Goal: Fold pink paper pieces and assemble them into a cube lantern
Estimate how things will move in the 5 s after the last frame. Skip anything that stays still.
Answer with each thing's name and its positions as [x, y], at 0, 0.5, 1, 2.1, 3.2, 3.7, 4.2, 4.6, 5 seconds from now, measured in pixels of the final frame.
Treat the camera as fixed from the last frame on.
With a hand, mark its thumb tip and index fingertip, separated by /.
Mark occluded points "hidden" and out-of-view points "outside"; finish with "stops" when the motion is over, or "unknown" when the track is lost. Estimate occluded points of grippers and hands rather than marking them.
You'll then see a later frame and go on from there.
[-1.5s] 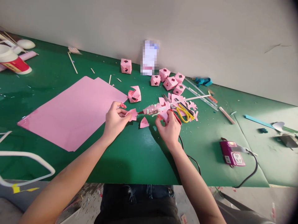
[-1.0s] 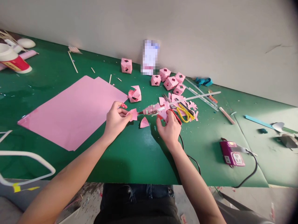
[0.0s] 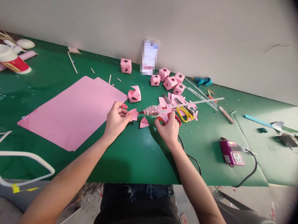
folded pink paper piece: [133, 115] [133, 114] [135, 116] [133, 114] [140, 120] stops
left hand: [132, 116]/[125, 109] [132, 115]/[125, 109] [133, 117]/[127, 110] [131, 115]/[124, 108] [140, 120]/[131, 113] [141, 121]/[133, 114] [142, 122]/[134, 115] [142, 122]/[135, 115] [141, 120]/[135, 111]
right hand: [158, 118]/[166, 118] [157, 120]/[164, 118] [158, 118]/[165, 117] [157, 119]/[164, 118] [147, 116]/[147, 120] [142, 122]/[143, 121] [141, 120]/[145, 127] stops

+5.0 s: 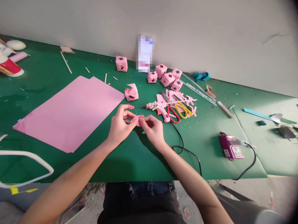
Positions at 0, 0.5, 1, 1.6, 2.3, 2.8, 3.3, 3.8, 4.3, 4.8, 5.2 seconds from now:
folded pink paper piece: [139, 120] [139, 119] [141, 118] [141, 116] [142, 118] [138, 118] [138, 118] [133, 115] [129, 113] stops
left hand: [139, 118]/[132, 110] [139, 120]/[135, 109] [142, 121]/[138, 108] [142, 116]/[134, 105] [143, 120]/[136, 107] [139, 118]/[135, 107] [139, 117]/[135, 109] [133, 113]/[129, 107] [129, 112]/[124, 106] stops
right hand: [139, 118]/[141, 124] [139, 120]/[141, 124] [143, 117]/[146, 120] [149, 115]/[146, 117] [145, 115]/[145, 120] [140, 120]/[141, 121] [141, 119]/[141, 124] [155, 111]/[163, 111] [156, 114]/[165, 112] stops

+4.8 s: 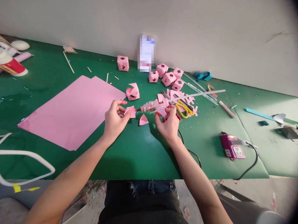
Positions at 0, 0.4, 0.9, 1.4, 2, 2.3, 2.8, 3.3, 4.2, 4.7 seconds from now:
folded pink paper piece: [131, 112] [131, 112] [131, 112] [131, 111] [131, 112] [132, 113] [132, 113] [132, 113] [138, 118] [140, 120]
left hand: [130, 112]/[126, 106] [130, 112]/[126, 105] [130, 112]/[125, 105] [129, 111]/[124, 105] [130, 112]/[126, 105] [132, 113]/[128, 106] [132, 113]/[128, 106] [131, 113]/[126, 106] [140, 118]/[135, 108] [141, 119]/[136, 108]
right hand: [156, 115]/[164, 112] [157, 115]/[164, 112] [159, 112]/[169, 111] [155, 115]/[164, 112] [155, 115]/[164, 112] [156, 114]/[165, 111] [156, 114]/[164, 111] [156, 114]/[165, 111] [153, 111]/[152, 111] [142, 121]/[142, 120]

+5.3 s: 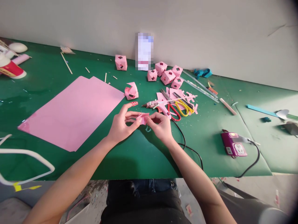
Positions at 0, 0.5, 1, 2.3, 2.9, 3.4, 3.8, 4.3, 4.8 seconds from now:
folded pink paper piece: [143, 118] [144, 117] [145, 118] [143, 118] [142, 115] [140, 118] [141, 118] [141, 119] [134, 116]
left hand: [143, 119]/[137, 105] [140, 116]/[136, 104] [143, 118]/[139, 107] [147, 122]/[139, 110] [141, 115]/[135, 106] [139, 114]/[136, 107] [141, 118]/[140, 108] [144, 117]/[141, 110] [136, 114]/[132, 108]
right hand: [143, 116]/[146, 122] [145, 116]/[147, 122] [145, 116]/[148, 123] [142, 118]/[145, 119] [145, 115]/[147, 123] [137, 122]/[145, 127] [143, 117]/[142, 119] [142, 117]/[145, 124] [156, 107]/[161, 109]

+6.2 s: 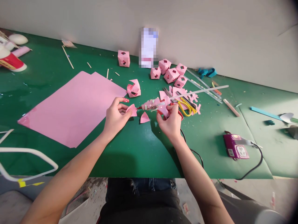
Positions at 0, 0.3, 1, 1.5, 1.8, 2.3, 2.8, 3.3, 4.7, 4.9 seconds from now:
folded pink paper piece: [132, 111] [132, 110] [132, 110] [133, 111] [133, 111] [134, 112] [138, 116] [141, 118] [146, 116] [146, 116]
left hand: [135, 108]/[128, 103] [134, 109]/[128, 103] [135, 108]/[128, 102] [135, 109]/[129, 102] [135, 111]/[129, 103] [136, 112]/[130, 103] [142, 114]/[135, 104] [146, 117]/[139, 107] [147, 123]/[145, 112] [148, 122]/[144, 109]
right hand: [158, 114]/[167, 110] [160, 112]/[170, 110] [157, 112]/[168, 110] [158, 112]/[169, 110] [158, 113]/[168, 110] [159, 113]/[169, 109] [162, 103]/[165, 104] [144, 119]/[146, 118] [147, 116]/[146, 115] [147, 116]/[149, 109]

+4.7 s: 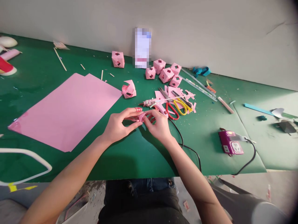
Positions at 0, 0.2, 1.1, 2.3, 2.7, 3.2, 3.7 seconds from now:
folded pink paper piece: [142, 117] [142, 116] [154, 111] [168, 108] [163, 108] [164, 101] [161, 102]
partly assembled pink paper cube: [129, 90] [129, 90] [129, 90] [132, 100] [137, 103] [145, 107] [141, 114]
left hand: [143, 124]/[141, 112] [144, 123]/[140, 110] [129, 104]/[118, 91] [140, 111]/[129, 80] [143, 114]/[134, 85] [147, 115]/[143, 92] [136, 98]/[145, 107]
right hand: [143, 117]/[142, 116] [143, 117]/[145, 110] [153, 108]/[152, 111] [167, 110]/[170, 98] [165, 112]/[169, 105] [146, 113]/[152, 106] [152, 112]/[152, 106]

